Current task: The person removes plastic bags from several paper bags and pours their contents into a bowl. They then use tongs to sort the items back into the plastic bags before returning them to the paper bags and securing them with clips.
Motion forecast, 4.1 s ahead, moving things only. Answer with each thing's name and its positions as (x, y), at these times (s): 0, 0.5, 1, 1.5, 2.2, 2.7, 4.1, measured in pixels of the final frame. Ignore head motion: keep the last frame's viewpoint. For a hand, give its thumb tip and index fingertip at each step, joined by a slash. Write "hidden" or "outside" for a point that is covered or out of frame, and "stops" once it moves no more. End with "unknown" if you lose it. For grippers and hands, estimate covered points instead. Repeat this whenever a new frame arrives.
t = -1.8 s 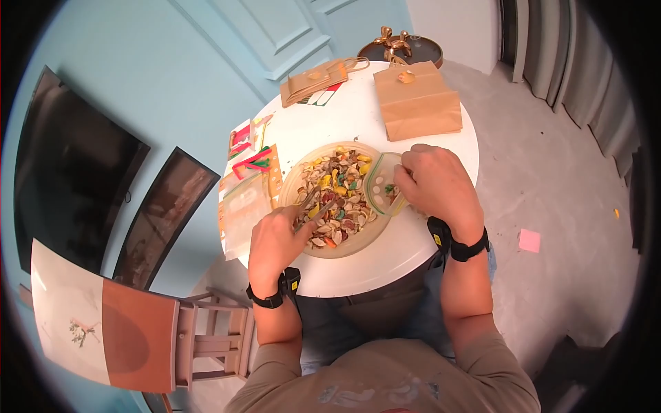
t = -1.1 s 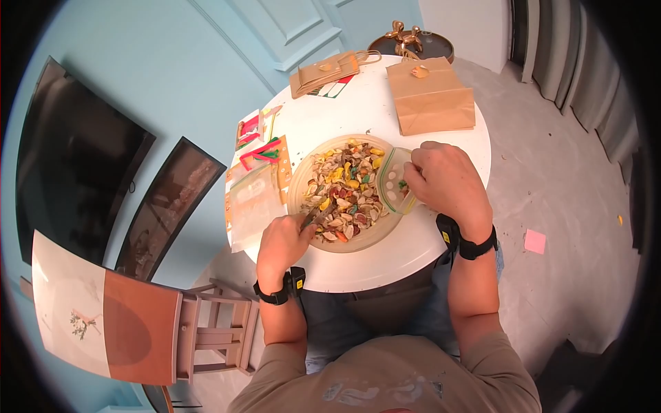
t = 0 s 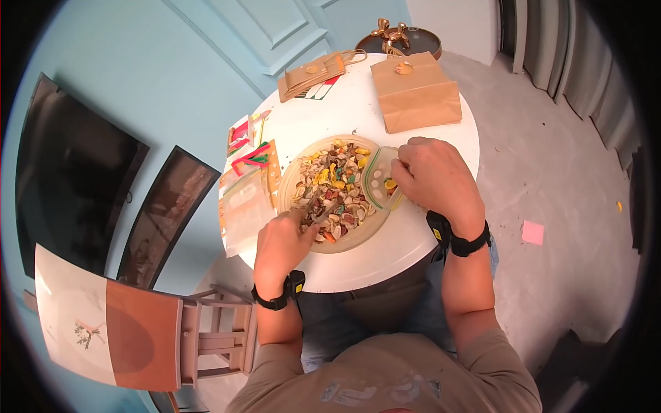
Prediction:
metal tongs: (312, 215) (317, 216) (324, 211) (338, 197) (323, 220) (326, 214) (319, 209)
left hand: (314, 227)/(303, 221) (327, 223)/(314, 222) (321, 222)/(313, 223) (334, 215)/(324, 214) (332, 229)/(318, 230) (322, 224)/(314, 225) (326, 220)/(311, 215)

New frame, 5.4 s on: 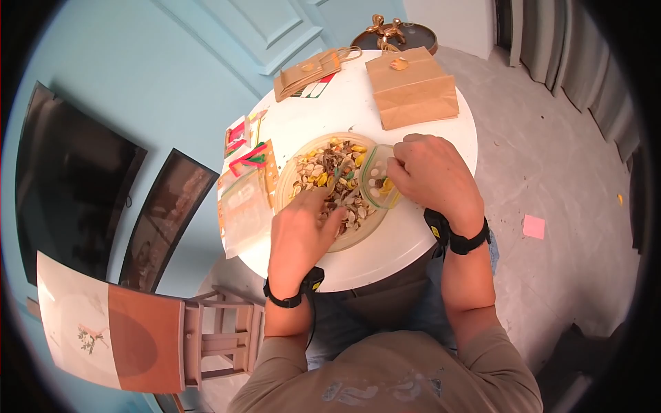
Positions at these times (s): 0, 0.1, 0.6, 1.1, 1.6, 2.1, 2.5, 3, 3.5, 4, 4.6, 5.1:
metal tongs: (337, 196) (322, 196) (313, 204) (316, 201) (309, 196) (332, 187) (319, 206) (325, 209) (323, 195) (302, 208) stops
clear zip bag with orange dots: (380, 179) (380, 178) (381, 179) (380, 179) (379, 178) (386, 170) (414, 135) (409, 148) (400, 152) (352, 210) (328, 241) (331, 243)
left hand: (338, 211)/(326, 200) (326, 211)/(312, 204) (319, 211)/(306, 209) (315, 210)/(307, 213) (306, 213)/(299, 214) (330, 205)/(315, 198) (323, 217)/(309, 215) (332, 222)/(313, 213) (345, 242)/(329, 197) (364, 251)/(346, 214) (297, 245)/(293, 234) (305, 229)/(289, 203)

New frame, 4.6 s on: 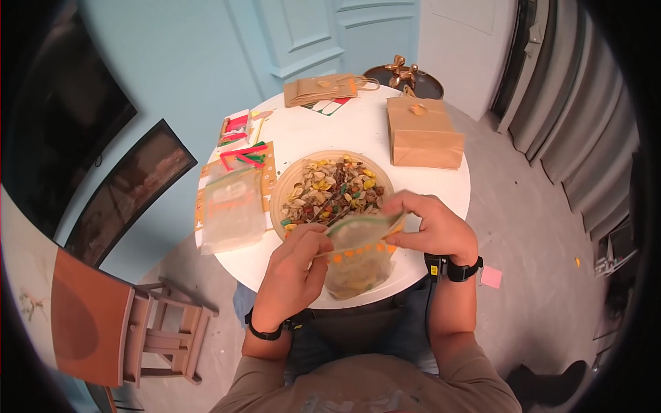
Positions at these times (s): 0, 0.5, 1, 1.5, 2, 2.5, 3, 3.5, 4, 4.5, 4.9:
clear zip bag with orange dots: (358, 256) (355, 259) (364, 257) (370, 257) (367, 258) (364, 258) (367, 261) (379, 261) (436, 240) (518, 206) (500, 205)
brown paper bag with handles: (423, 131) (423, 131) (423, 131) (423, 131) (423, 131) (423, 131) (423, 131) (423, 131) (423, 131) (432, 134) (435, 110)
left hand: (323, 256)/(326, 243) (327, 241)/(319, 211) (353, 234)/(342, 210) (363, 240)/(348, 211) (362, 241)/(349, 211) (358, 240)/(346, 212) (359, 242)/(347, 211) (366, 244)/(351, 213) (418, 217)/(403, 182) (439, 121)/(433, 134) (418, 113)/(419, 116)
right hand: (388, 243)/(390, 217) (389, 239)/(394, 224) (388, 233)/(390, 218) (381, 231)/(384, 225) (374, 229)/(374, 223) (370, 228)/(371, 223) (368, 234)/(370, 228) (396, 239)/(400, 236) (466, 225)/(466, 220) (524, 195)/(518, 188) (524, 188)/(515, 187)

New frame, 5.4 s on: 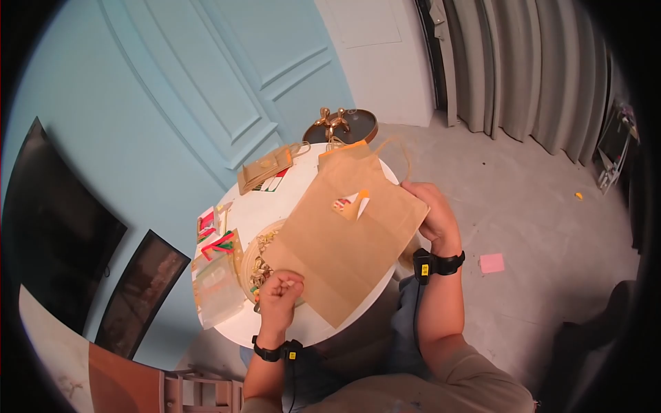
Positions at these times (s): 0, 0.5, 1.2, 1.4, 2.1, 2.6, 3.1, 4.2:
clear zip bag with orange dots: (409, 255) (391, 277) (361, 308) (352, 317) (403, 264) (284, 233) (251, 267) hidden
brown paper bag with handles: (344, 235) (319, 281) (290, 279) (272, 292) (276, 291) (255, 302) (205, 318) (216, 333)
left hand: (300, 283)/(298, 277) (264, 285)/(262, 266) (241, 336)/(230, 329) (265, 338)/(261, 332) (314, 294)/(313, 289) (305, 303)/(303, 299) (248, 314)/(238, 314) (255, 342)/(240, 338)
right hand: (407, 180)/(395, 196) (345, 268)/(350, 273) (349, 238)/(350, 247) (342, 256)/(350, 265) (443, 244)/(475, 254) (283, 164)/(301, 185) (270, 261)/(282, 260) (347, 390)/(326, 335)

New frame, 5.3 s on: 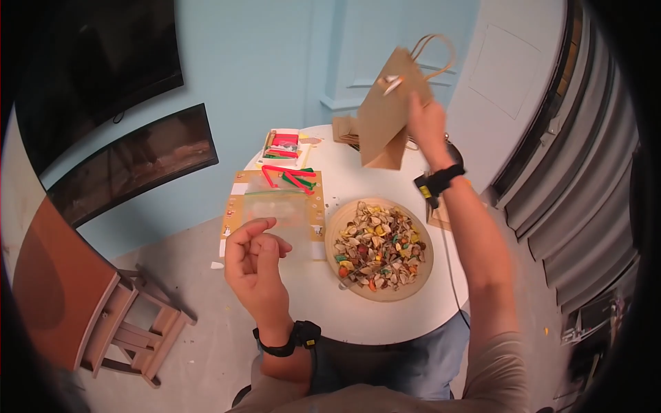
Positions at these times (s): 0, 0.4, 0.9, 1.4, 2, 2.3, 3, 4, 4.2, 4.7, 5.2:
brown paper bag with handles: (390, 112) (352, 150) stops
red sealing clip: (292, 173) (292, 173) (292, 173) (281, 169) (340, 120) (403, 115) (359, 109) stops
clear zip bag with orange print: (279, 219) (279, 219) (279, 219) (279, 219) (279, 219) (279, 219) (279, 219) (279, 219) (274, 224) (318, 213) (394, 297)
left hand: (263, 238)/(263, 223) (245, 234)/(244, 220) (236, 236)/(232, 224) (230, 237)/(229, 222) (227, 240)/(226, 225) (229, 239)/(228, 224) (250, 230)/(249, 216) (305, 258)/(290, 247) (302, 263)/(291, 254) (354, 261)/(358, 259) (424, 327)/(427, 319)
right hand: (411, 94)/(411, 107) (357, 125)/(357, 146) (313, 178)/(325, 184) (296, 179)/(296, 178) (350, 124)/(347, 131) (402, 123)/(400, 130) (365, 118)/(370, 117) (446, 221)/(445, 213) (448, 228)/(446, 221) (443, 242)/(430, 238) (436, 276)/(426, 273)

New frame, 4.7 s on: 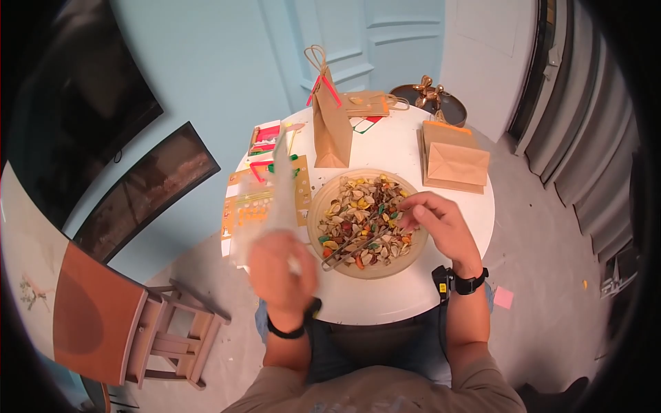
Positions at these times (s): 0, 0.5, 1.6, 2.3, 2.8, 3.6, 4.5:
metal tongs: (349, 244) (349, 244) (349, 244) (349, 244) (372, 237) (364, 208) (363, 210)
clear zip bag with orange print: (273, 201) (378, 274) (404, 255) (416, 251) (462, 245) (455, 237) (449, 240)
left hand: (299, 244)/(298, 242) (411, 306)/(415, 296) (385, 260)/(392, 266) (383, 257)/(373, 264) (370, 248)/(362, 230) (366, 210)/(359, 195) (357, 220)/(352, 216)
right hand: (414, 207)/(402, 204) (409, 248)/(400, 246) (424, 303)/(419, 256) (444, 265)/(458, 268) (466, 239)/(473, 242) (470, 225)/(472, 228) (459, 226)/(460, 228)

